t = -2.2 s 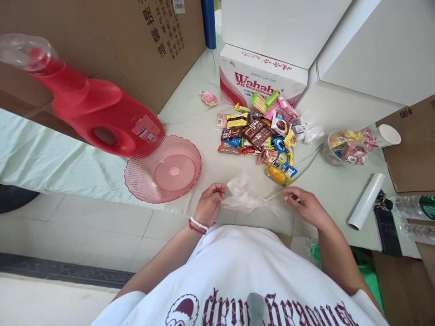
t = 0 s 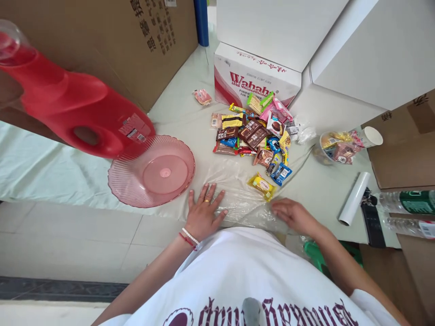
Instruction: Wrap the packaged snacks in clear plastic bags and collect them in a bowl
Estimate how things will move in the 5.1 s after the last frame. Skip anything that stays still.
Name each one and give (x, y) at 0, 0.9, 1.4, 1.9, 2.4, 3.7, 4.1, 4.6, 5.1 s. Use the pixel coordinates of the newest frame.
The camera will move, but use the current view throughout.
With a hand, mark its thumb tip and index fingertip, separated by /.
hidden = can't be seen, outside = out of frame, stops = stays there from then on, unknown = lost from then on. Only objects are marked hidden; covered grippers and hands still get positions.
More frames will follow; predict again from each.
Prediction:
clear plastic bag: (241, 199) (233, 196) (233, 196) (233, 196) (233, 196) (233, 196) (233, 196) (228, 204) (227, 193)
dark brown snack packets: (253, 134) (251, 137) (250, 139) (245, 199) (272, 179) (222, 198) (224, 200) (229, 198) (229, 198)
left hand: (224, 210)/(224, 192) (220, 205)/(222, 187) (218, 194)/(219, 184) (214, 201)/(210, 185) (213, 204)/(211, 188) (209, 206)/(209, 189) (196, 218)/(200, 200) (200, 217)/(204, 216) (194, 197)/(194, 199)
right hand: (275, 209)/(267, 208) (257, 143)/(244, 128) (256, 145)/(251, 133) (245, 210)/(250, 202) (263, 187)/(265, 178) (221, 207)/(223, 194) (224, 208)/(223, 194) (253, 224)/(248, 222) (258, 184)/(257, 181)

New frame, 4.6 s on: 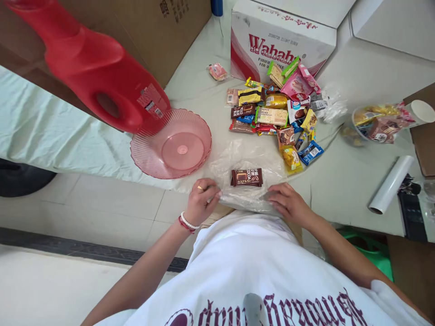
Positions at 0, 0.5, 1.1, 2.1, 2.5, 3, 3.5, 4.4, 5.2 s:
clear plastic bag: (246, 181) (244, 171) (240, 168) (245, 168) (245, 169) (239, 173) (246, 172) (246, 175) (256, 174)
left hand: (218, 192)/(221, 193) (211, 173)/(211, 176) (210, 181)/(210, 184) (237, 176)/(238, 167) (236, 177)/(238, 168) (236, 179)/(236, 181) (226, 184)/(223, 176) (217, 182)/(212, 179) (243, 176)/(245, 175)
right hand: (272, 203)/(266, 201) (277, 163)/(276, 160) (246, 183)/(237, 172) (233, 151)/(233, 142) (237, 153)/(236, 152) (244, 175)/(235, 174) (246, 187)/(232, 185) (246, 193)/(236, 184) (266, 171)/(267, 163)

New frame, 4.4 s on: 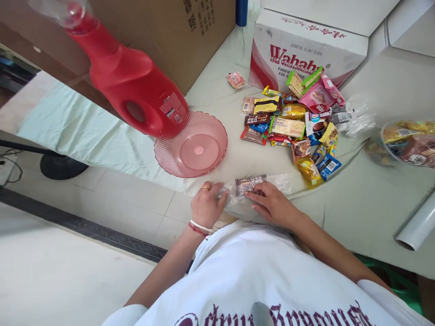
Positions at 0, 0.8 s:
clear plastic bag: (254, 187) (265, 186)
dark brown snack packets: (249, 186) (262, 185)
left hand: (225, 190)/(220, 186) (252, 187)/(254, 186)
right hand: (253, 206)/(244, 195) (276, 183)/(278, 176)

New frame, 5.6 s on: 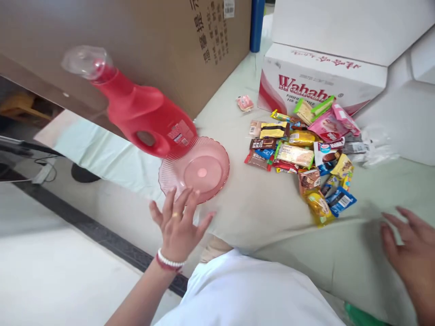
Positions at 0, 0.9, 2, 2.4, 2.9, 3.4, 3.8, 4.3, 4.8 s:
pink plastic bowl: (195, 169) outside outside stops
clear plastic bag: hidden hidden hidden hidden (374, 173) (303, 216) (286, 217) (298, 227) (314, 244)
folded clear plastic bag: hidden hidden hidden hidden (364, 180) (313, 211) (353, 199) stops
left hand: (203, 210)/(199, 197) (265, 224)/(285, 215) (210, 214)/(216, 215) (210, 214)/(216, 216) (213, 218)/(217, 220) (311, 226)/(302, 216) (284, 221)/(283, 224) (297, 229)/(292, 229) (290, 230)/(282, 229)
right hand: (378, 226)/(385, 206) (398, 279)/(393, 279) (384, 154)/(378, 153) (354, 153)/(353, 155) (407, 182)/(410, 186) (327, 218)/(328, 219) (358, 208)/(360, 205) (305, 228)/(301, 225) (337, 238)/(336, 236)

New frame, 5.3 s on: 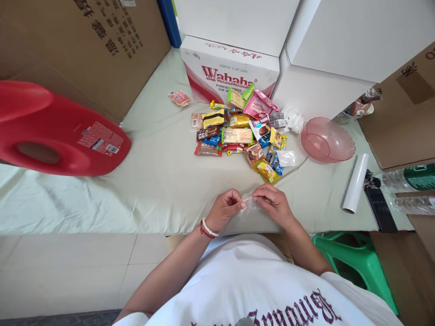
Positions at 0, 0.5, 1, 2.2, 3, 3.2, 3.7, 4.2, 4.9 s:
clear plastic bag: (249, 202) (245, 191) (253, 200) (249, 196) (233, 198) (234, 202) (234, 196) (238, 183) (238, 202)
left hand: (248, 203)/(238, 205) (215, 185)/(210, 192) (200, 187)/(198, 187) (242, 192)/(238, 197) (192, 187)/(191, 196) (191, 183)/(197, 192) (194, 168)/(192, 173) (214, 192)/(206, 169) (192, 228)/(204, 228)
right hand: (255, 198)/(250, 197) (281, 205)/(278, 206) (285, 192)/(283, 190) (258, 186)/(255, 185) (271, 180)/(268, 183) (267, 182)/(265, 184) (270, 184)/(267, 186) (271, 180)/(268, 178) (272, 178)/(270, 178)

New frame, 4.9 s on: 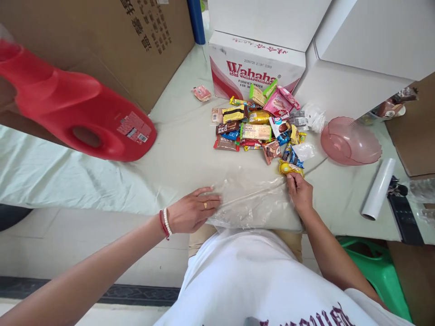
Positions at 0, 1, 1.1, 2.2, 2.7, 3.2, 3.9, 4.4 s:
clear plastic bag: (250, 197) (247, 189) (246, 188) (249, 197) stops
green-edged cracker packet: (256, 132) (256, 132) (256, 132) (260, 142) (256, 114) (252, 86) (243, 195) (241, 193)
green-edged cracker packet: (258, 95) (258, 95) (258, 95) (258, 95) (258, 95) (252, 93) (245, 180) (241, 189)
left hand: (210, 217)/(221, 217) (228, 206)/(227, 180) (225, 206)/(226, 179) (232, 203)/(231, 183) (230, 202)/(231, 184) (231, 201)/(231, 183) (232, 204)/(223, 179) (228, 205)/(223, 181)
right hand: (288, 176)/(286, 176) (267, 189)/(266, 176) (261, 191)/(257, 182) (268, 149)/(267, 138) unknown

